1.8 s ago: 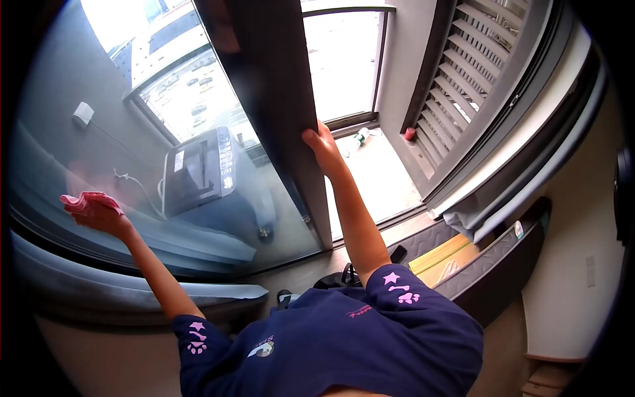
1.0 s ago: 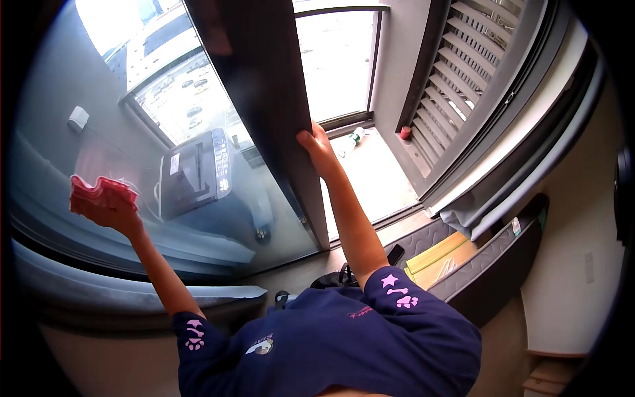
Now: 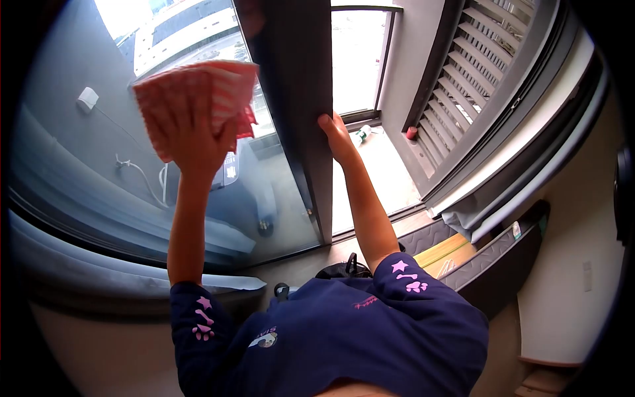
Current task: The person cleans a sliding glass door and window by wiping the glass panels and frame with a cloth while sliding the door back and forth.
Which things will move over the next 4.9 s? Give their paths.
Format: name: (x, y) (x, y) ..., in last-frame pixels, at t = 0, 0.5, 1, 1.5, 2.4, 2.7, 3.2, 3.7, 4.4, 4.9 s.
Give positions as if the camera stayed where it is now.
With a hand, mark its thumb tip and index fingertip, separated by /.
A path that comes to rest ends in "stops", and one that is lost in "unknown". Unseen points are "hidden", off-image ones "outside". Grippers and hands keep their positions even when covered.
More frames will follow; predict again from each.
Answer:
pink striped cloth: (196, 104) (109, 197) (193, 120) (122, 185) (170, 171) (176, 164) (181, 147) (205, 119) (186, 134) (156, 145)
left hand: (237, 112)/(202, 80) (121, 187)/(90, 199) (231, 120)/(184, 101) (135, 171)/(102, 188) (194, 174)/(163, 161) (167, 201)/(160, 165) outside outside outside outside
right hand: (320, 116)/(305, 103) (319, 113)/(305, 101) (320, 114)/(305, 102) (323, 117)/(307, 104) (308, 134)/(346, 106) (189, 206)/(179, 170) (175, 167)/(180, 135) (200, 131)/(197, 113) (183, 143)/(188, 113) (158, 170)/(148, 143)

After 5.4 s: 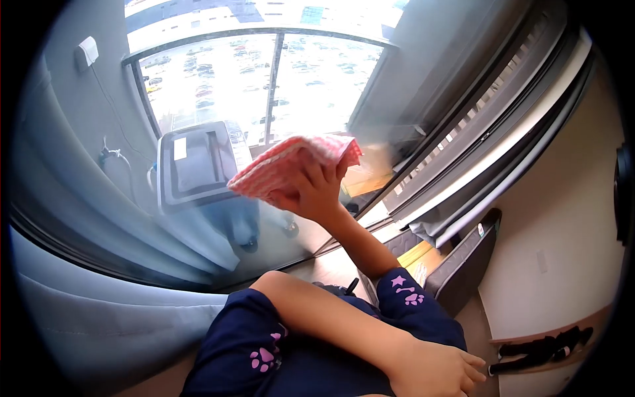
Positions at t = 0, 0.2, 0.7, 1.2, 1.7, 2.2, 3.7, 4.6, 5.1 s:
pink striped cloth: (296, 166) (406, 117) (415, 138) (311, 197) (308, 209) (261, 224) (476, 82) (403, 111) (271, 219)
left hand: outside outside (382, 342)/(410, 340) (272, 305)/(271, 297) (304, 252)/(309, 235) (273, 230)/(264, 218) (482, 65)/(497, 37) (412, 107)/(415, 76) (286, 211)/(251, 209)
right hand: (269, 195)/(280, 166) (372, 132)/(417, 106) (380, 149)/(414, 130) (299, 212)/(318, 189) (311, 238)/(313, 206) (373, 231)/(363, 215) (422, 157)/(405, 140) (421, 154)/(402, 138) (421, 147)/(397, 140)

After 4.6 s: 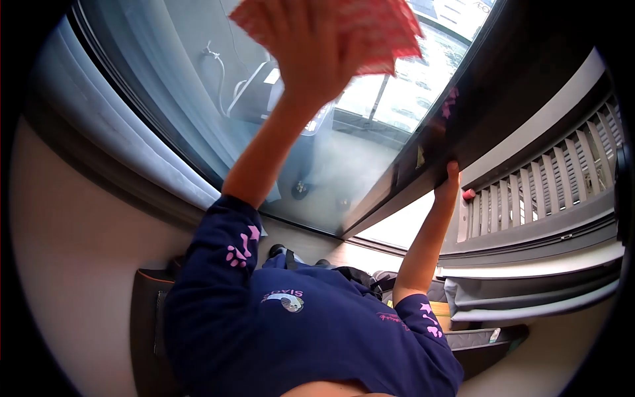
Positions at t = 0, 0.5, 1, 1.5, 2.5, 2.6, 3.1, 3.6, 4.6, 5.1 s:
pink striped cloth: (332, 30) (246, 127) (358, 166) (251, 153) (275, 151) (258, 149) (215, 120) (227, 110) (234, 119) (352, 116)
left hand: (375, 39)/outside (262, 128)/(235, 110) (377, 171)/(361, 151) (259, 147)/(239, 146) (280, 148)/(259, 147) (258, 143)/(242, 144) (228, 126)/(203, 112) (241, 119)/(236, 102) (132, 66)/(120, 53) (128, 72)/(118, 54)
right hand: (452, 164)/(451, 141) (468, 165)/(451, 147) (473, 165)/(463, 148) (471, 162)/(464, 138) (477, 162)/(468, 139) (477, 169)/(471, 146) (481, 178)/(477, 157) (432, 177)/(475, 183) (216, 138)/(211, 121) (330, 97)/(366, 82)

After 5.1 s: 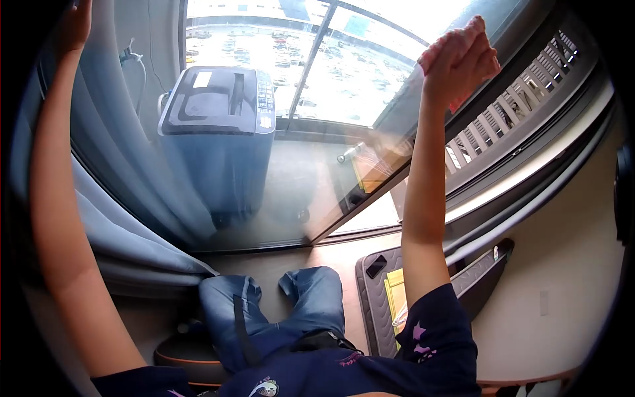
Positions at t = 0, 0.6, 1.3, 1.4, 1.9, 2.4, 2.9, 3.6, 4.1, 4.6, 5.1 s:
pink striped cloth: (459, 60) (391, 97) (387, 159) (417, 134) (281, 115) (352, 98) (483, 78) outside outside outside (331, 84)
right hand: (440, 40)/(472, 34) (361, 104)/(379, 72) (380, 154)/(407, 142) (414, 121)/(439, 118) (254, 138)/(250, 119) (317, 99)/(340, 79) (477, 62)/(503, 68) unknown

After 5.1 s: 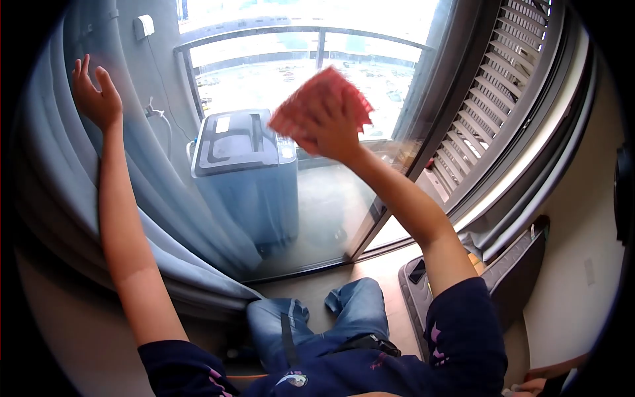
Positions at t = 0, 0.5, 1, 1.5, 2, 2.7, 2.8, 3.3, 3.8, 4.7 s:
pink striped cloth: (320, 109) (424, 18) (369, 92) (384, 122) (432, 42) (418, 34) (361, 42) (417, 84) (287, 131) (210, 181)
left hand: (102, 65)/(90, 54) (103, 65)/(90, 53) (104, 64)/(90, 52) (102, 65)/(90, 53) (101, 64)/(89, 54) (101, 65)/(90, 54) (100, 65)/(89, 54) (100, 65)/(90, 55) (101, 65)/(90, 54) (146, 179)/(156, 159)
right hand: (300, 133)/(295, 111) outside (352, 106)/(345, 89) (361, 133)/(365, 108) (406, 27)/(431, 15) (390, 12)/(418, 5) (324, 38)/(353, 14) (397, 73)/(424, 57) (279, 152)/(261, 137) (359, 248)/(354, 237)

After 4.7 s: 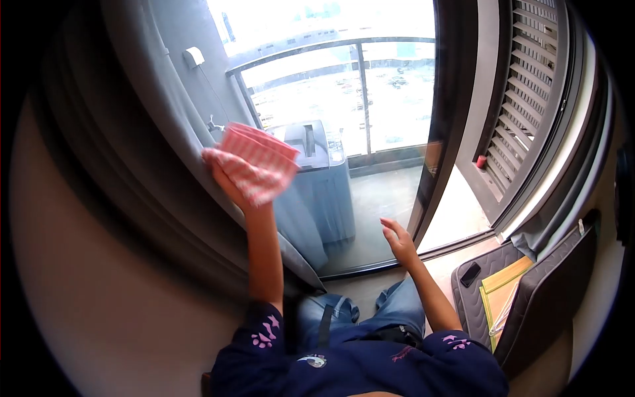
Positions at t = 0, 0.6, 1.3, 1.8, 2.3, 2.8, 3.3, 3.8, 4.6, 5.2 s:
pink striped cloth: (253, 164) (310, 158) (340, 148) (220, 83) (343, 103) (254, 130) (329, 142) (227, 151) (244, 32) (275, 143)
left hand: (209, 162)/(216, 149) (327, 175)/(338, 159) (357, 163)/(365, 146) (237, 64)/(198, 63) (371, 120)/(366, 90) (258, 109)/(224, 122) (348, 153)/(352, 135) (233, 136)/(215, 137) (279, 18)/(254, 0) (297, 142)/(287, 125)
right hand: (385, 229)/(382, 220) (391, 308)/(395, 300) (392, 306)/(396, 299) (393, 304)/(396, 297) (393, 304)/(396, 298) (393, 304)/(397, 297) (392, 305)/(395, 299) (392, 305)/(396, 299) (392, 306)/(395, 299) (402, 269)/(404, 263)

